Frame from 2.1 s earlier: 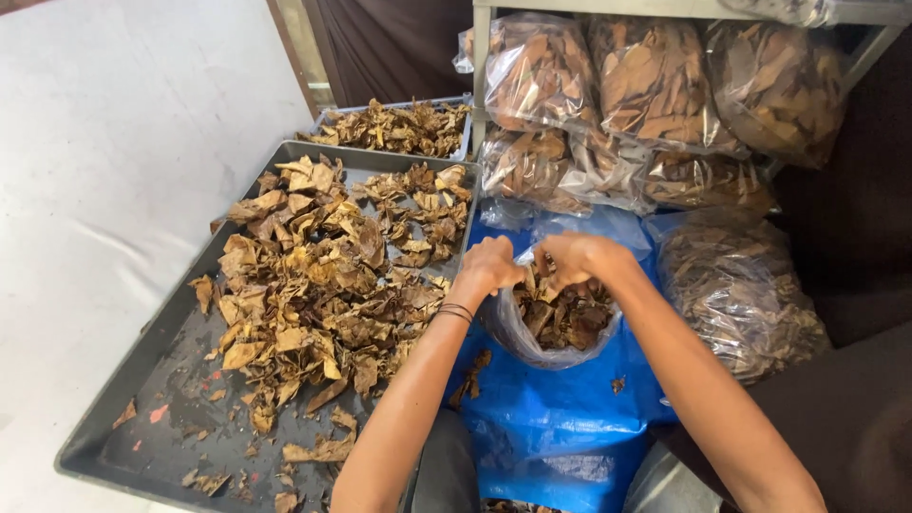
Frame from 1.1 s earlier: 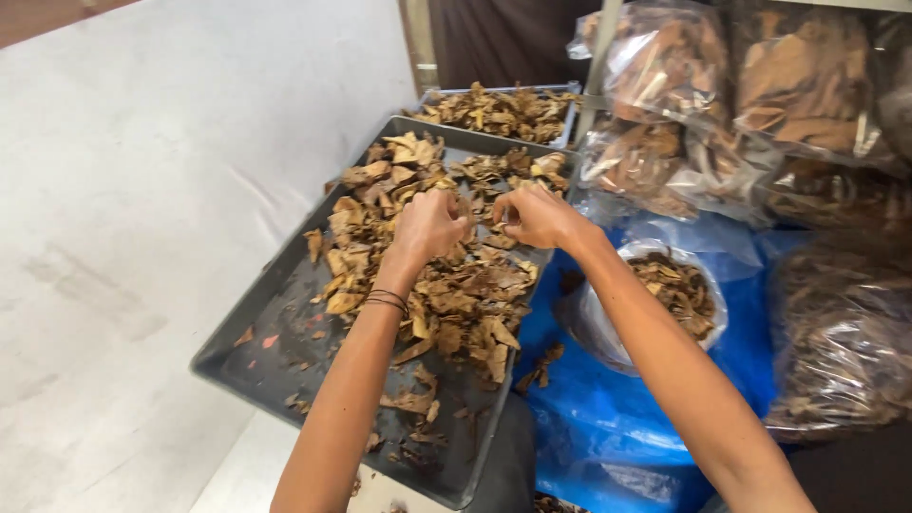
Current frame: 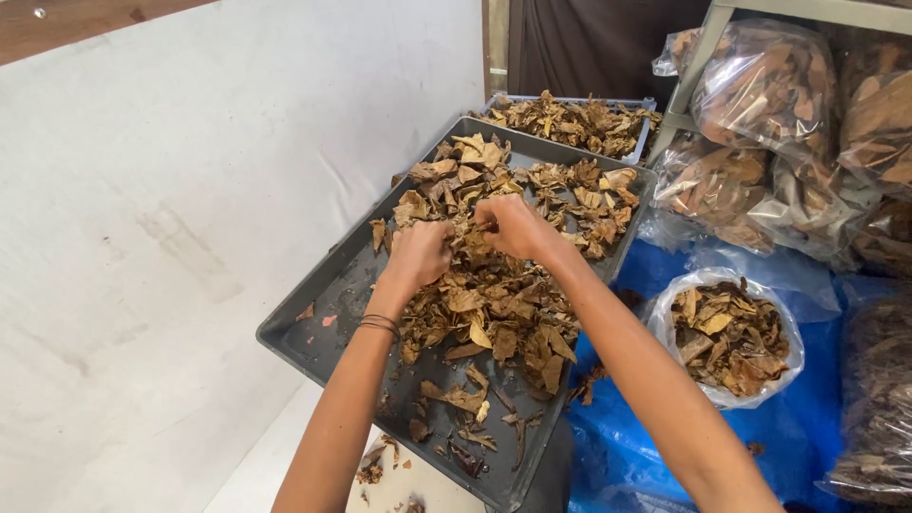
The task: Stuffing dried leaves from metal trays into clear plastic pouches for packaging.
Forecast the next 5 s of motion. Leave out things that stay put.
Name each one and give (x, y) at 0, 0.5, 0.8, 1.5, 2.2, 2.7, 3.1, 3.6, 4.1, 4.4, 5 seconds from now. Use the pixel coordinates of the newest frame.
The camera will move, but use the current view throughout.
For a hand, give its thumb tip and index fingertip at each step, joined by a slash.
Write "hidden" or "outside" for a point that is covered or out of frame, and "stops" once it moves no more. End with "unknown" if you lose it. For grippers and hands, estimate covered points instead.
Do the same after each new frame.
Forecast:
handful of dried leaves: (465, 239) (464, 223) (490, 196) (685, 201) (764, 287) (757, 313) (755, 314) hidden hidden hidden hidden
left hand: (445, 251)/(451, 242) (465, 238)/(462, 225) (488, 215)/(485, 194) (675, 219)/(670, 196) (746, 307)/(744, 280) (745, 318)/(752, 293) (718, 337)/(719, 325) (695, 335)/(685, 328) (693, 329)/(690, 321) (709, 332)/(699, 330) (701, 355)/(692, 337)
right hand: (490, 233)/(483, 224) (471, 237)/(470, 218) (486, 207)/(491, 194) (684, 213)/(693, 202) (765, 299)/(761, 295) (752, 333)/(747, 324) (769, 339)/(763, 316) (741, 405)/(732, 381) (743, 365)/(732, 366) (738, 356)/(741, 355) (752, 355)/(743, 347)

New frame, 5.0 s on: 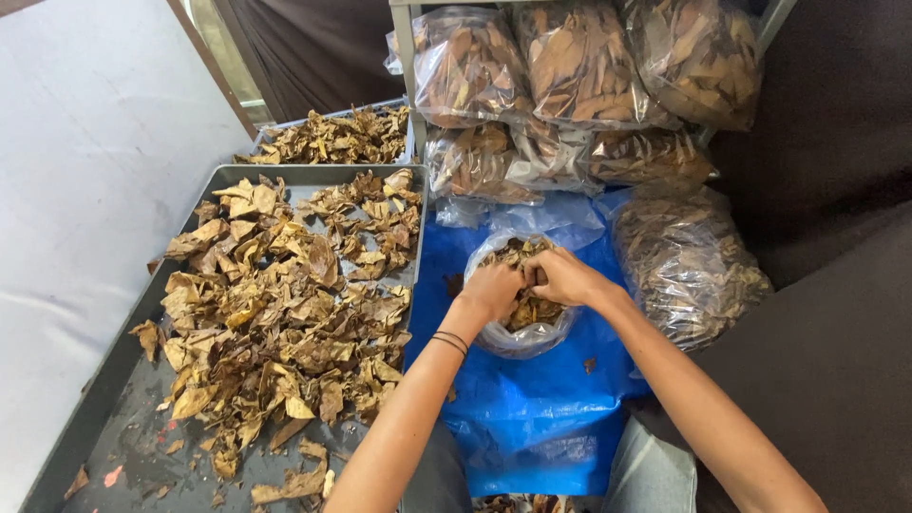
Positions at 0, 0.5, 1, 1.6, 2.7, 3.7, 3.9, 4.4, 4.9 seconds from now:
handful of dried leaves: hidden hidden hidden hidden (256, 286) (326, 222) (389, 210) (496, 218) (501, 260)
left hand: (516, 304)/(506, 290) (508, 299)/(504, 289) (505, 292)/(509, 291) (431, 244)/(432, 243) (239, 309)/(244, 303) (323, 228)/(322, 216) (384, 214)/(383, 201) (499, 234)/(484, 199) (493, 284)/(490, 241)
right hand: (538, 292)/(530, 288) (530, 275)/(525, 254) (541, 276)/(532, 265) (474, 223)/(471, 219) (278, 292)/(268, 282) (345, 228)/(331, 208) (405, 215)/(389, 194) (509, 227)/(502, 204) (517, 257)/(507, 242)

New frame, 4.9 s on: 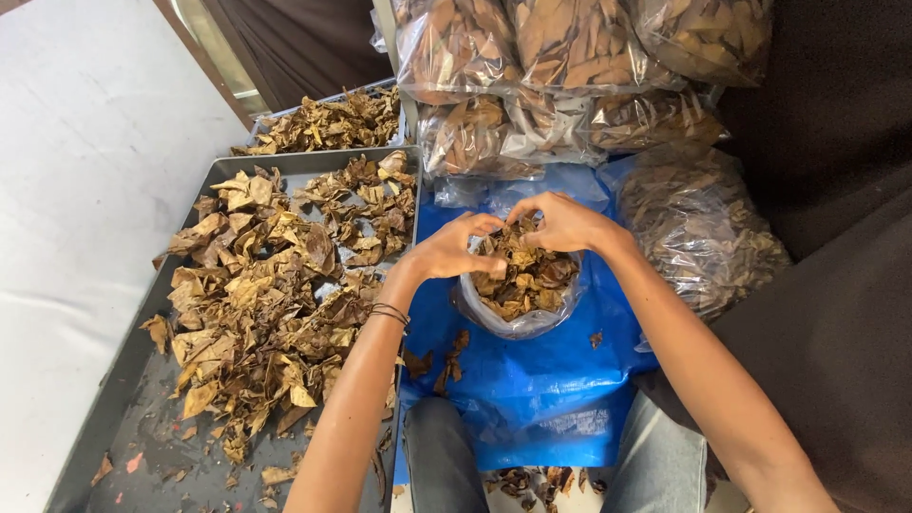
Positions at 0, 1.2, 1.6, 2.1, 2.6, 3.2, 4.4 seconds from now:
handful of dried leaves: (510, 244) (521, 252) (516, 269) hidden hidden hidden hidden
handful of dried leaves: hidden hidden hidden hidden hidden (295, 329) (304, 313)
left hand: (503, 269)/(497, 225) (510, 255)/(510, 252) (503, 281)/(506, 277) (471, 264)/(481, 262) (326, 289)/(333, 278) (275, 353)/(283, 330) (284, 319)/(287, 305)
right hand: (526, 240)/(515, 224) (527, 248)/(514, 242) (534, 260)/(518, 262) (500, 231)/(489, 228) (362, 300)/(351, 292) (314, 317)/(309, 312) (336, 313)/(327, 305)

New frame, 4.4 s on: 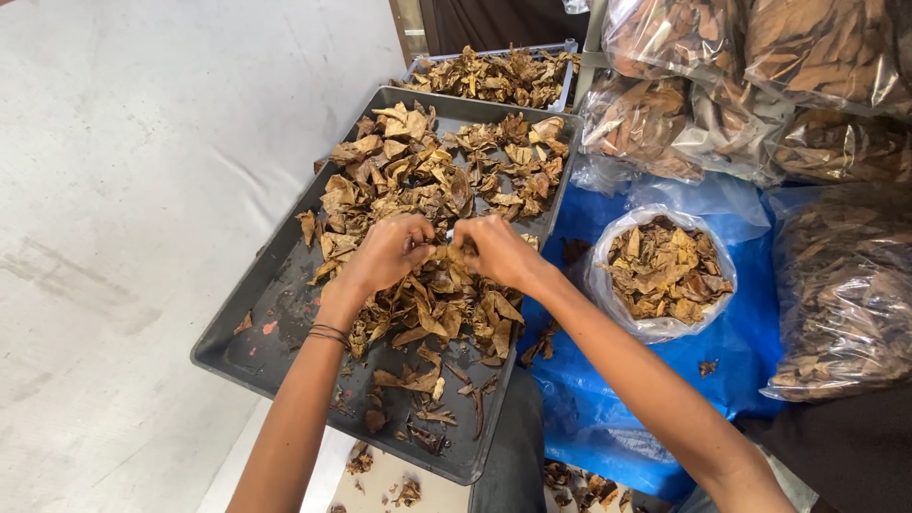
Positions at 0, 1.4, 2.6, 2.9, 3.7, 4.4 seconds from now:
handful of dried leaves: (442, 249) (440, 226) (526, 156) (605, 161) (670, 251) (678, 270)
left hand: (425, 249)/(430, 237) (419, 229)/(428, 217) (509, 169)/(507, 143) (587, 176)/(573, 138) (648, 254)/(656, 213) (666, 304)/(661, 260)
right hand: (467, 259)/(463, 249) (472, 228)/(467, 215) (528, 181)/(530, 154) (612, 189)/(615, 160) (684, 268)/(678, 244) (701, 267)/(693, 251)

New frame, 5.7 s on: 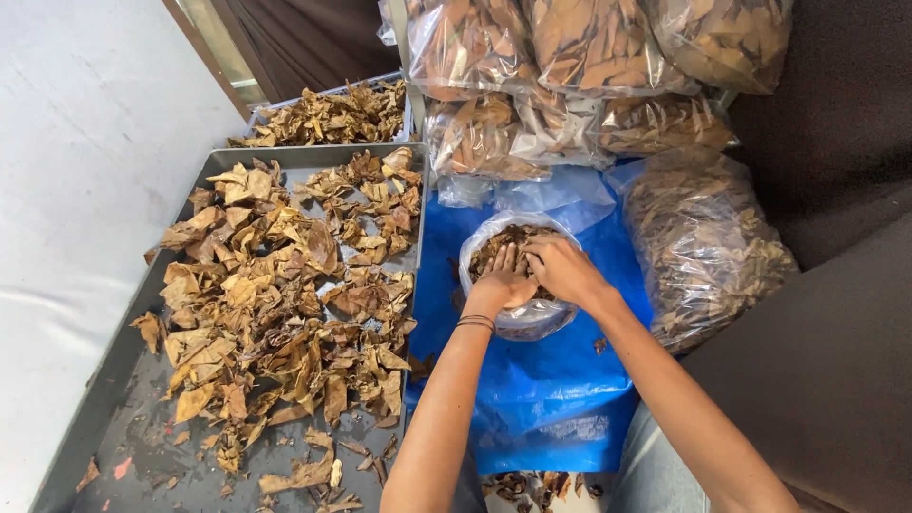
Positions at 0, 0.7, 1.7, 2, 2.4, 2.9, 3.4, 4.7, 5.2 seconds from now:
handful of dried leaves: hidden hidden hidden hidden hidden hidden hidden (289, 339) (269, 353)
left hand: (528, 284)/(522, 257) (534, 288)/(523, 253) (559, 266)/(547, 237) (557, 263)/(545, 236) (540, 271)/(536, 240) (517, 272)/(517, 241) (371, 283)/(373, 256) (277, 359)/(275, 333) (248, 350)/(255, 333)
right hand: (527, 255)/(524, 251) (567, 252)/(586, 242) (579, 249)/(577, 253) (576, 249)/(576, 254) (578, 252)/(578, 253) (578, 249)/(588, 245) (440, 260)/(441, 251) (306, 325)/(297, 319) (308, 356)/(280, 343)

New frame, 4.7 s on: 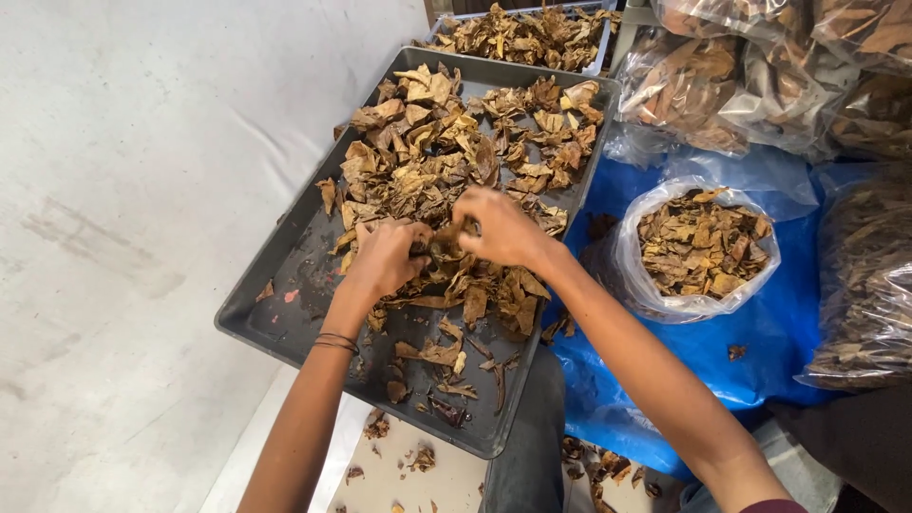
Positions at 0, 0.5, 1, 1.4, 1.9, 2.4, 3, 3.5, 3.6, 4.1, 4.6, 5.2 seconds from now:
handful of dried leaves: (442, 244) (425, 250) (431, 230) (390, 269) (374, 291) (377, 306) (409, 253) (595, 181) (656, 179) (661, 214) (649, 235) hidden
left hand: (426, 259)/(428, 235) (409, 242)/(416, 229) (396, 247)/(402, 234) (377, 279)/(377, 266) (361, 299)/(369, 274) (370, 335)/(375, 312) (390, 286)/(393, 252) (596, 202)/(591, 154) (645, 195)/(643, 148) (642, 219)/(674, 194) (621, 224)/(625, 209) (625, 226)/(632, 190)
right hand: (463, 235)/(456, 228) (459, 264)/(438, 244) (454, 225)/(441, 213) (416, 262)/(396, 246) (408, 294)/(381, 277) (407, 303)/(385, 286) (423, 256)/(411, 237) (613, 191)/(613, 159) (663, 185)/(663, 156) (677, 236)/(672, 216) (646, 249)/(643, 239) (629, 251)/(632, 253)

